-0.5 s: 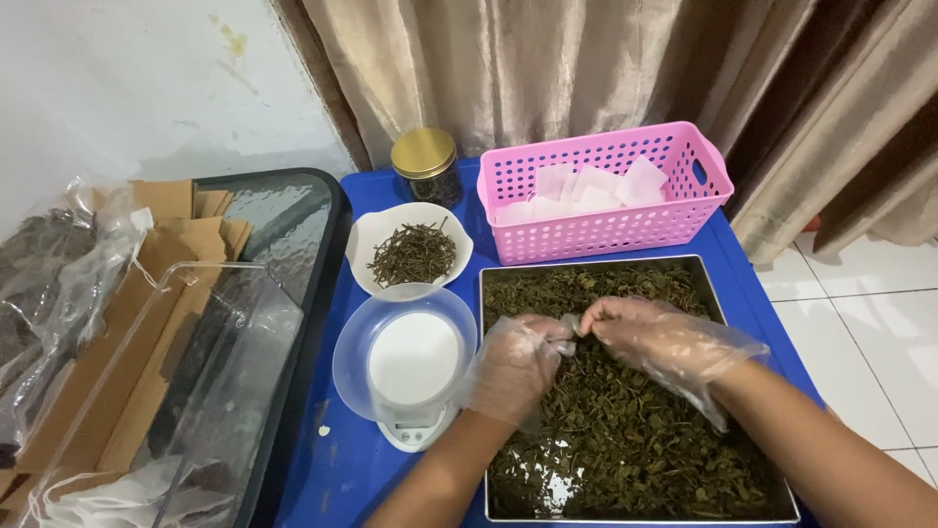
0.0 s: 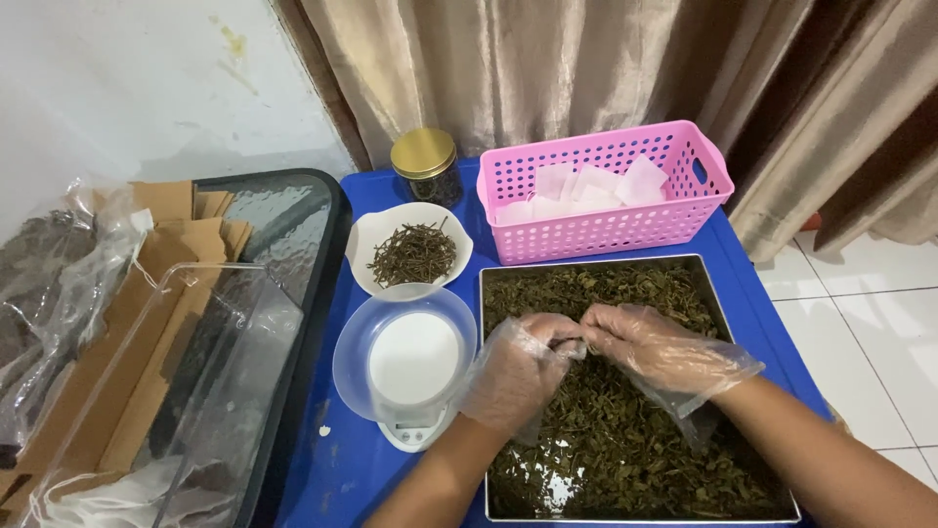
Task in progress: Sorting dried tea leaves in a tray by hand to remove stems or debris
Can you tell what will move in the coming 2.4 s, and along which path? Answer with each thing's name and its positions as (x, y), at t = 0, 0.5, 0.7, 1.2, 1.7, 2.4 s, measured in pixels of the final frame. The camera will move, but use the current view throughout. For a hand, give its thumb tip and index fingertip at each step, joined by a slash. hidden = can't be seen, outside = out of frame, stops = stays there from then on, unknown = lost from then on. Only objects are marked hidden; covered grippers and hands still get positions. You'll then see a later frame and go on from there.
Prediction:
dried tea stem: (577, 336) (590, 299) (590, 299) hidden hidden hidden
left hand: (581, 341)/(584, 331) (583, 383)/(557, 372) (571, 381)/(567, 357) (553, 349)/(561, 320) (570, 337)/(569, 321) (567, 340)/(568, 318)
right hand: (590, 333)/(584, 344) (609, 296)/(606, 311) (606, 294)/(602, 316) (599, 320)/(575, 318) (586, 337)/(570, 336) (584, 340)/(577, 342)

